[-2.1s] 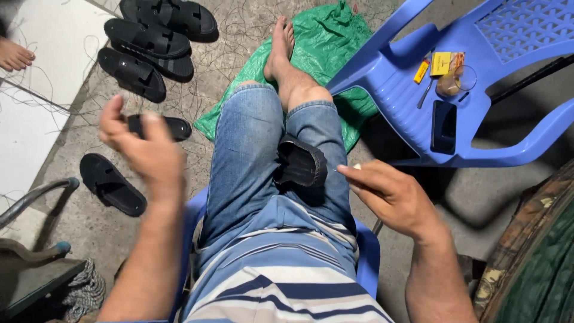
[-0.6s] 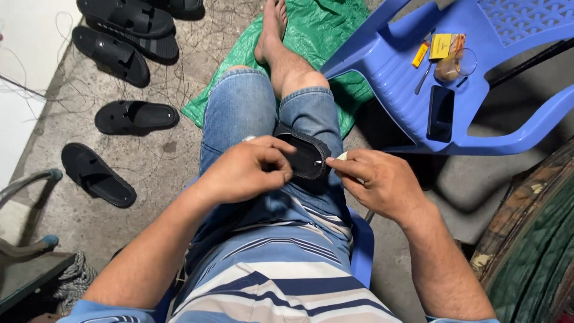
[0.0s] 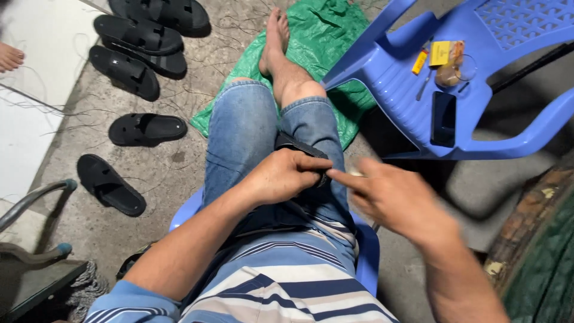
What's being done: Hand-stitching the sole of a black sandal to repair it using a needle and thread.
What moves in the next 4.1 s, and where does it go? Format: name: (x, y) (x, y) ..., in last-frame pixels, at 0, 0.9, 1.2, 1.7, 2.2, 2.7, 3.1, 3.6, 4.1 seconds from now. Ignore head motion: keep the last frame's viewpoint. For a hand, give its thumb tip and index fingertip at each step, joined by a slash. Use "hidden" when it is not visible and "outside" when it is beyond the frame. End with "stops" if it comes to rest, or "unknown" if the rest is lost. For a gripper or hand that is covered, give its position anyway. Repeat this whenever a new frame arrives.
black slide sandal: (300, 151) (297, 154) (296, 157) (296, 160) (299, 158) (293, 165) (299, 161) (296, 151) (294, 149)
stitching awl with brass collar: (345, 175) (341, 167) (347, 169) (358, 171) (352, 170) (356, 151) (324, 163) (334, 164) (328, 161)
thin dark sewing thread: (296, 172) (305, 168) (301, 169) (325, 172) (319, 170) (249, 116) (244, 135) (238, 158) (230, 167)
left hand: (315, 176)/(330, 162) (294, 168)/(299, 146) (284, 175)/(291, 168) (278, 229)/(292, 235) (306, 166)/(309, 157) (219, 125)/(227, 121) (293, 178)/(299, 156) (320, 174)/(322, 168) (314, 174)/(317, 169)
right hand: (358, 192)/(339, 170) (323, 166)/(322, 158) unknown

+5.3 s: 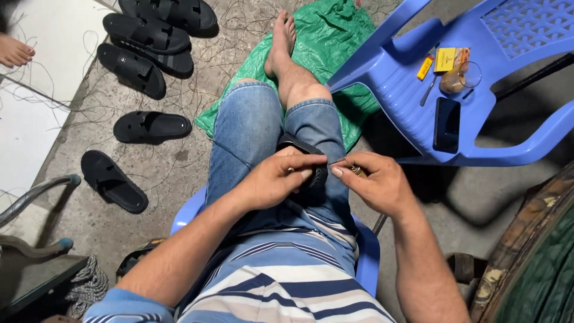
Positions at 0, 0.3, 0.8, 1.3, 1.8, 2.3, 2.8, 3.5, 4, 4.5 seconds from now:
black slide sandal: (302, 154) (310, 160) (306, 153) (300, 151) (296, 162) (296, 170) (302, 166) (311, 186) (303, 146) (298, 140)
stitching awl with brass collar: (355, 170) (352, 172) (357, 163) (326, 176) (553, 175) (355, 178) (360, 185) (351, 196) (350, 200) (344, 166)
thin dark sewing thread: (328, 164) (326, 168) (327, 160) (305, 174) (307, 177) (321, 179) (325, 179) hidden hidden hidden
left hand: (306, 175)/(322, 158) (321, 178)/(326, 157) (319, 165)/(320, 160) (299, 177)/(296, 155) (287, 187)/(295, 184) (286, 207)/(288, 212) (309, 203)/(304, 174) (315, 200)/(305, 171) (308, 213)/(309, 164) (314, 179)/(307, 142)
right hand: (334, 177)/(331, 166) (330, 174)/(329, 170) (332, 159)/(333, 154) (313, 180)/(306, 171) outside (336, 179)/(329, 175) (336, 191)/(332, 167) (330, 198)/(331, 199) (320, 208)/(325, 207) (322, 162)/(325, 166)

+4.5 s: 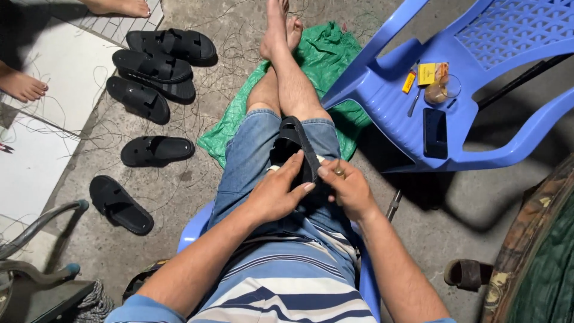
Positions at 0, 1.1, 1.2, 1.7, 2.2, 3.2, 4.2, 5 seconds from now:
stitching awl with brass collar: (339, 171) (326, 182) (326, 181) (332, 178) (330, 174) (367, 183) (347, 186) (360, 175)
thin dark sewing thread: hidden (252, 179) (252, 179) (253, 178) (251, 180) (329, 181) (322, 179) (309, 177)
left hand: (312, 184)/(303, 151) (308, 191)/(305, 179) (309, 190)/(308, 184) (313, 184)/(314, 181) (318, 182)/(319, 177) (308, 181)/(323, 174) (314, 178)/(315, 176) (291, 172)/(293, 170)
right hand: (319, 169)/(321, 173) (331, 191)/(320, 182) (333, 192)/(319, 182) (338, 188)/(322, 180) (333, 183)/(325, 174) (366, 202)/(347, 183) (323, 197)/(328, 176) (344, 168)/(348, 167)

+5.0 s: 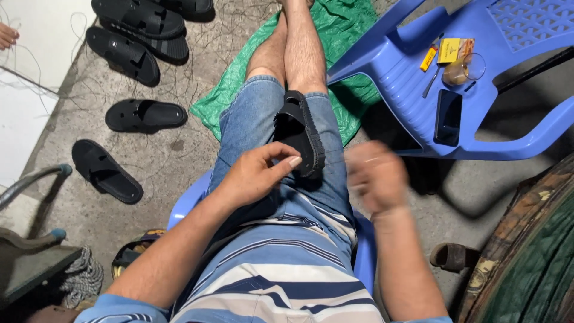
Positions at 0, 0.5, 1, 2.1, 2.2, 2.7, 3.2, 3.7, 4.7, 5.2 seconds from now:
stitching awl with brass collar: (370, 166) (365, 177) (355, 175) (349, 153) (335, 162) (341, 159) (330, 165) (331, 168) (325, 183) (349, 191)
thin dark sewing thread: (314, 165) (313, 170) (325, 168) (255, 152) (260, 152) (274, 165) (244, 162) (244, 166) (239, 164) (316, 181)
left hand: (295, 159)/(297, 156) (285, 174)/(291, 171) (298, 184)/(307, 160) (158, 95)/(139, 94) (178, 113)/(152, 96) (251, 163)/(255, 162) (308, 178)/(309, 166) (318, 176)/(320, 173) (308, 189)/(321, 171) (294, 179)/(306, 161)
right hand: (353, 157)/(357, 156) (349, 176)/(351, 154) (335, 175)/(330, 156) (351, 168)/(338, 152) (339, 175)/(326, 160) (347, 170)/(334, 159) (337, 175)/(321, 166) (336, 178)/(325, 168) (323, 192)/(315, 181) (325, 190)/(324, 184)

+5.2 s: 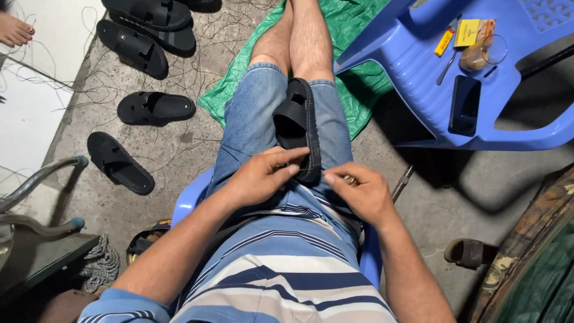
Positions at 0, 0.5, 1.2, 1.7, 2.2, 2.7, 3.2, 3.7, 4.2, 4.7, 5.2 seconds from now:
stitching awl with brass collar: (350, 180) (340, 175) (542, 190) (344, 178) (344, 180) (340, 160) (321, 167) (324, 168) (322, 168) (324, 170) (347, 173)
thin dark sewing thread: (316, 170) (304, 171) (357, 169) (315, 173) (314, 173) (248, 156) (237, 151) (240, 153) (230, 143) (233, 152) (319, 168)
left hand: (293, 168)/(306, 150) (291, 182)/(299, 149) (288, 175)/(293, 170) (267, 183)/(277, 197) (297, 165)/(305, 158) (164, 100)/(154, 99) (304, 177)/(304, 171) (310, 175)/(310, 172) (283, 181)/(280, 180) (303, 174)/(320, 157) (305, 170)/(317, 154)
right hand: (326, 179)/(325, 173) (328, 169)/(328, 184) outside (325, 177)/(322, 171) (326, 177)/(322, 174) (343, 176)/(330, 158) (330, 175)/(313, 168) (330, 177)/(317, 170) (323, 177)/(313, 167) (327, 184)/(314, 168) (327, 171)/(327, 169)

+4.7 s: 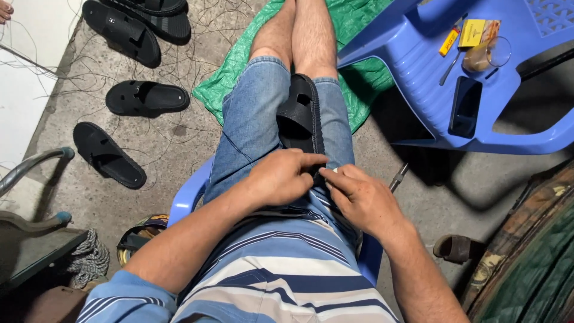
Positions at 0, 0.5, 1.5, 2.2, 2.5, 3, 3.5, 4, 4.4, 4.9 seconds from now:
stitching awl with brass collar: (330, 172) (354, 176) (507, 174) (348, 177) (345, 179) (344, 156) (328, 165) (328, 169) (322, 167) (311, 170)
thin dark sewing thread: (237, 151) (325, 170) (310, 173) (317, 174) (315, 173) (279, 161) (236, 147) (244, 154) (241, 156) (235, 151)
left hand: (309, 176)/(326, 159) (311, 172)/(323, 156) (288, 176)/(290, 173) (309, 186)/(307, 156) (295, 160)/(307, 153) (282, 145)/(287, 135) (309, 180)/(310, 163) (312, 175)/(310, 172) (312, 175)/(310, 173) (289, 181)/(287, 179)
right hand: (333, 187)/(320, 170) (333, 173)/(333, 171) (518, 161)/(502, 152) (328, 176)/(325, 171) (325, 177)/(322, 174) (351, 163)/(336, 157) (337, 175)/(322, 165) (336, 181)/(318, 171) (327, 176)/(318, 164) (313, 182)/(306, 173)

